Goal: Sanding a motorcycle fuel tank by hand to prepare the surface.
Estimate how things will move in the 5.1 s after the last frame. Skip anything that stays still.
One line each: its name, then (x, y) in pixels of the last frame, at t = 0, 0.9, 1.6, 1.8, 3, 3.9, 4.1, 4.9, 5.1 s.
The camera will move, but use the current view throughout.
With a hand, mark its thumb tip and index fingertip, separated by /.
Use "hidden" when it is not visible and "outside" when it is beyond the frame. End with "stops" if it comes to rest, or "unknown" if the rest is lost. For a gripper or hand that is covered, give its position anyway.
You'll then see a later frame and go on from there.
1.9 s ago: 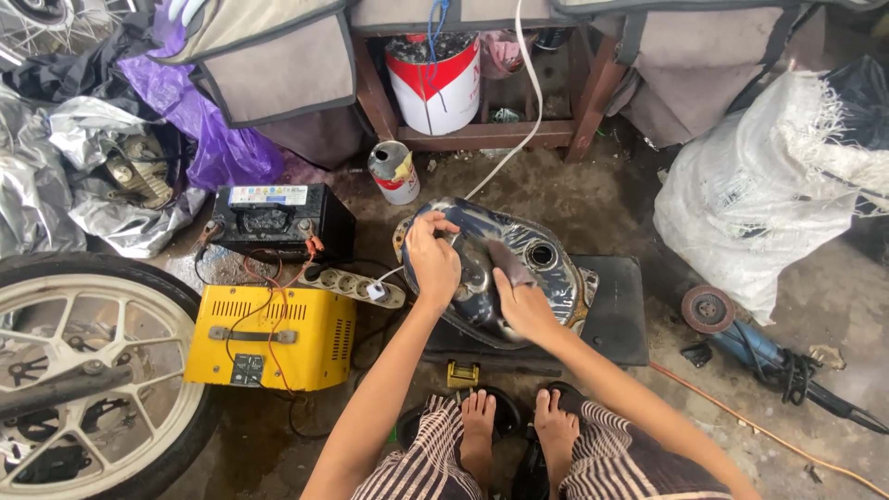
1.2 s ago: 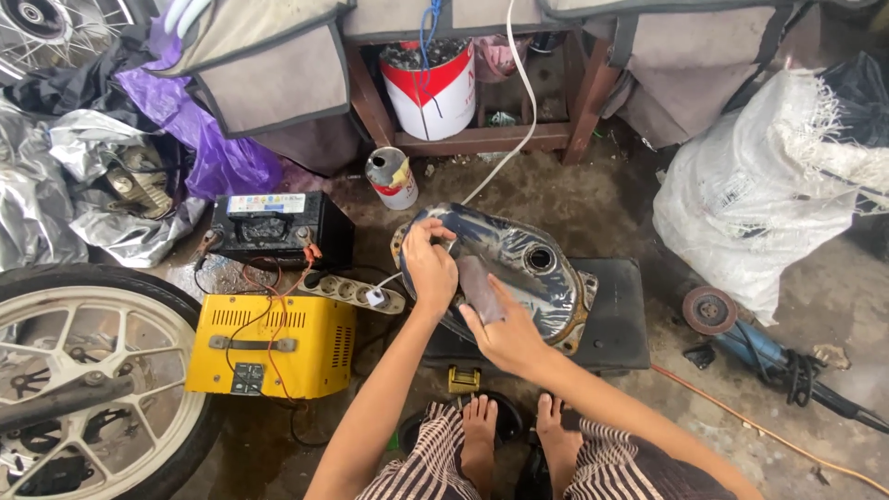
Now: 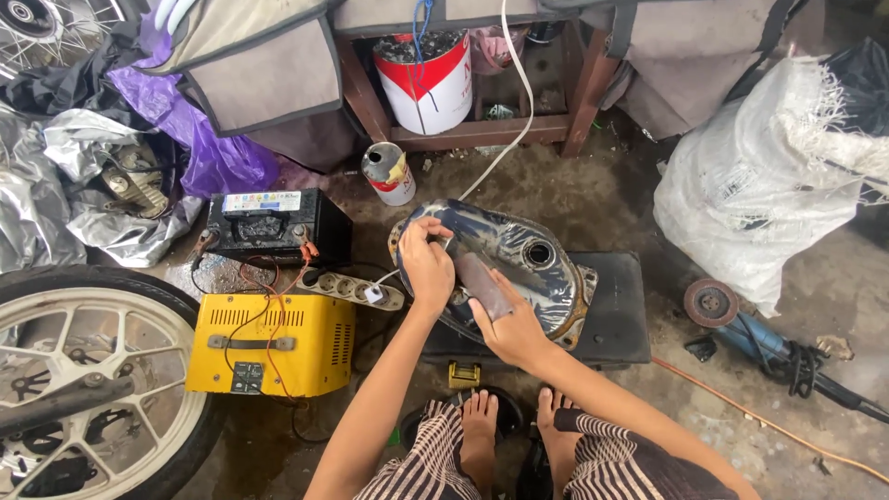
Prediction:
folded gray-brown sandpaper: (482, 285) (496, 264) (490, 279) (512, 266) (490, 276) (490, 264) (493, 279) (486, 261) (491, 255)
right hand: (472, 297)/(475, 277) (476, 277)/(492, 305) (481, 301)/(489, 281) (492, 277)/(506, 302) (466, 283)/(470, 259) (472, 278)/(478, 257) (478, 298)/(501, 272) (463, 274)/(477, 256) (461, 273)/(480, 275)

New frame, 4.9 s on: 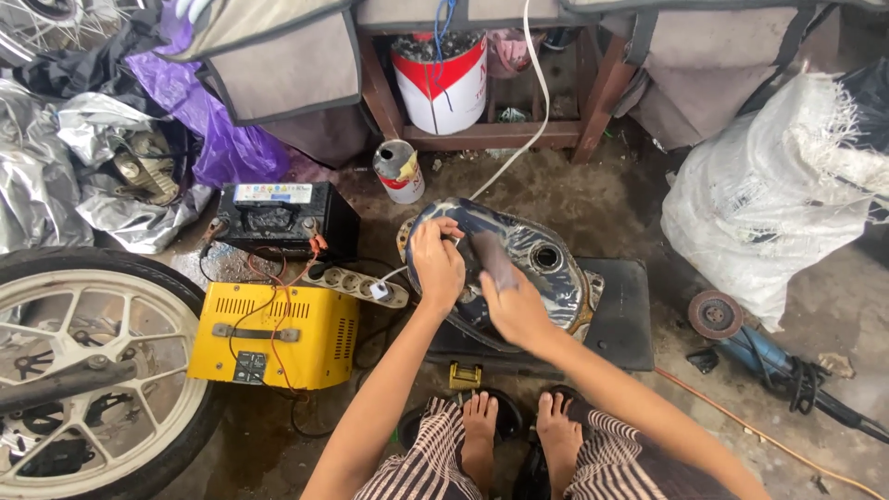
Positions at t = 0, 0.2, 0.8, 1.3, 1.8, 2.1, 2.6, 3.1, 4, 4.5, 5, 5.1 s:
folded gray-brown sandpaper: (493, 261) (499, 256) (484, 281) (484, 274) (484, 272) (494, 262) (485, 278) (484, 276) (494, 283) (480, 252) (497, 258) (484, 279)
right hand: (471, 272)/(484, 256) (469, 272)/(486, 275) (474, 297)/(475, 269) (473, 287)/(478, 262) (467, 291)/(481, 268) (470, 272)/(485, 260) (479, 291)/(485, 295) (472, 293)/(477, 262) (486, 302)/(486, 268) (441, 259)/(466, 232) (465, 260)/(484, 248) (470, 293)/(468, 257)

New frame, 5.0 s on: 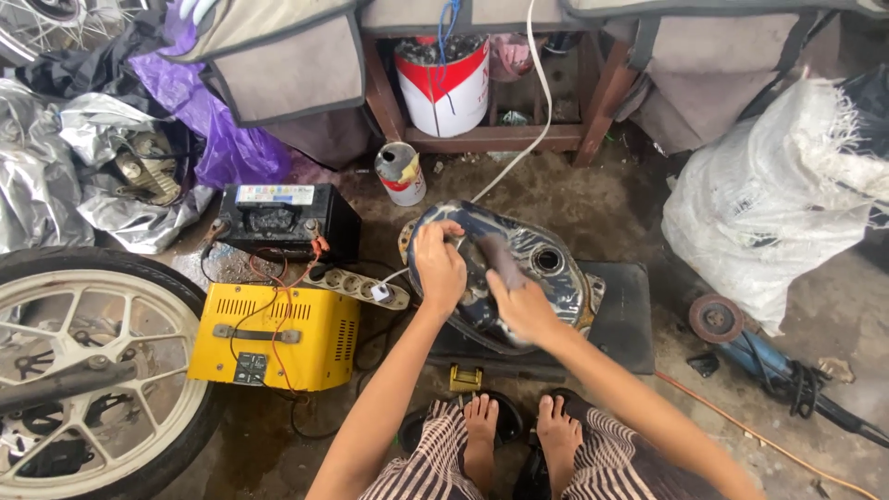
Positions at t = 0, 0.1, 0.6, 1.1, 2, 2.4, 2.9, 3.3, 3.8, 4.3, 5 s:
folded gray-brown sandpaper: (500, 261) (487, 281) (495, 288) (500, 288) (490, 279) (495, 282) (507, 268) (513, 264) (503, 261) (500, 265) (510, 262)
right hand: (468, 262)/(487, 251) (473, 296)/(472, 260) (480, 308)/(483, 267) (486, 307)/(491, 269) (477, 288)/(482, 264) (480, 291)/(494, 283) (478, 289)/(490, 290) (497, 273)/(506, 300) (489, 285)/(494, 275) (479, 269)/(479, 245) (498, 274)/(504, 297)

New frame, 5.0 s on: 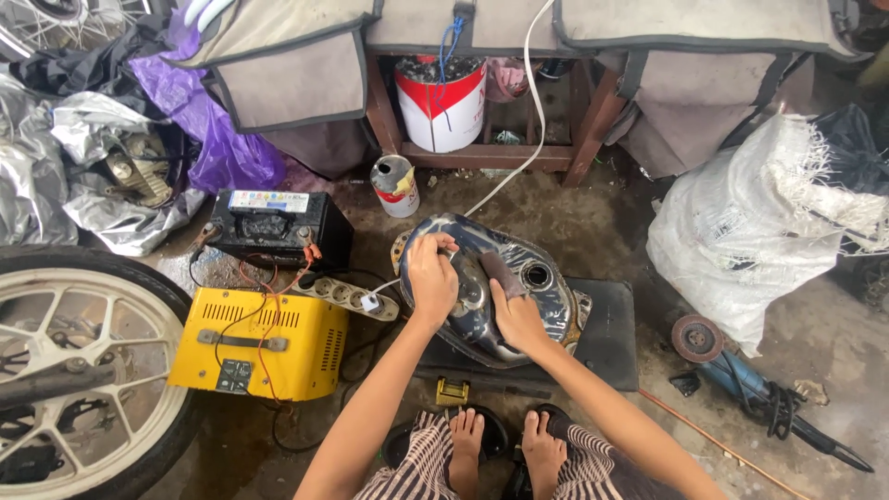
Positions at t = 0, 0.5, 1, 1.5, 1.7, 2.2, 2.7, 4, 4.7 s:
folded gray-brown sandpaper: (501, 275) (503, 275) (503, 276) (499, 279) (494, 282) (487, 278) (476, 284) (481, 271) (473, 283)
right hand: (489, 286)/(494, 309) (485, 288)/(497, 305) (488, 289)/(496, 312) (478, 279)/(484, 271) (482, 290)/(487, 270) (472, 293)/(490, 278) (459, 298)/(477, 260) (465, 286)/(481, 272) (457, 296)/(463, 275)

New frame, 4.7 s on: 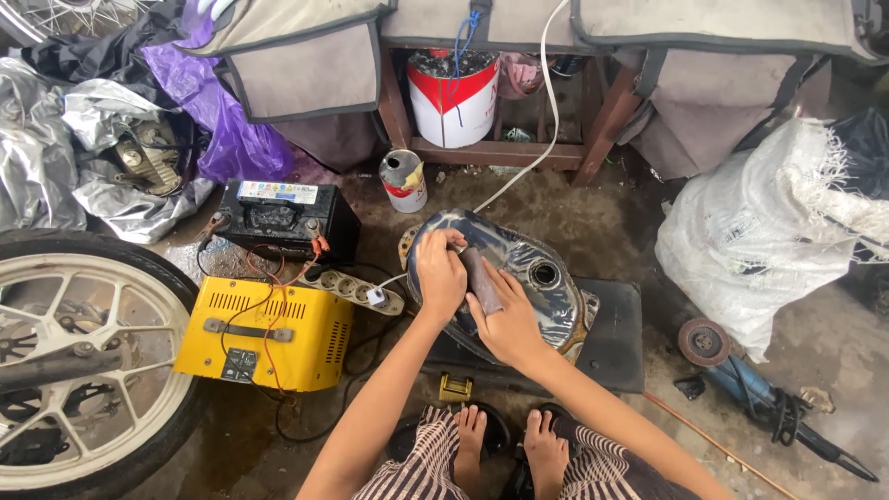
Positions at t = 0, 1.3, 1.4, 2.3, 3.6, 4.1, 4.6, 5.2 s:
folded gray-brown sandpaper: (481, 281) (481, 277) (486, 274) (485, 277) (487, 280) (517, 277) (498, 277) (486, 285)
right hand: (465, 293)/(471, 272) (462, 291)/(473, 269) (468, 286)/(480, 265) (469, 289)/(476, 271) (473, 291)/(478, 272) (495, 281)/(504, 310) (483, 280)/(483, 255) (471, 295)/(479, 265)

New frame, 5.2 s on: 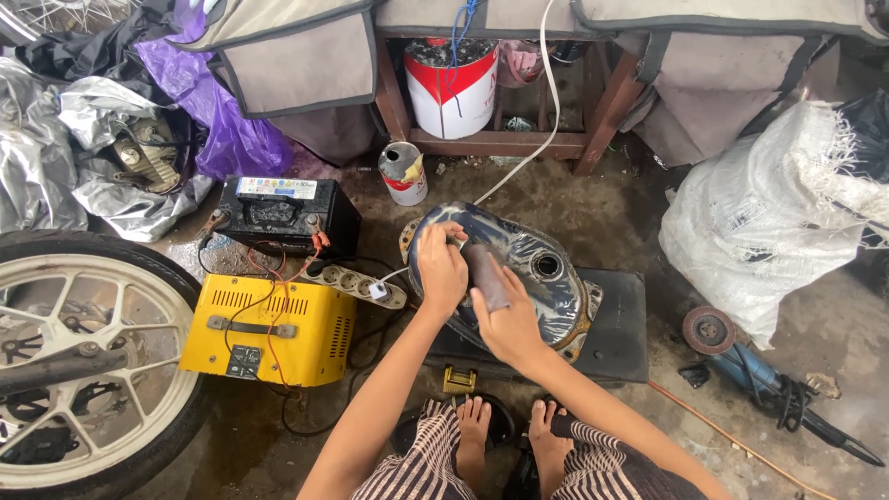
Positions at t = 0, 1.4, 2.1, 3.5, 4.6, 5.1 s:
folded gray-brown sandpaper: (486, 278) (517, 269) (525, 273) (486, 276) (522, 275) (492, 278)
right hand: (471, 288)/(479, 258) (499, 278)/(508, 300) (507, 278)/(512, 300) (473, 288)/(479, 269) (505, 282)/(513, 308) (481, 293)/(489, 277)

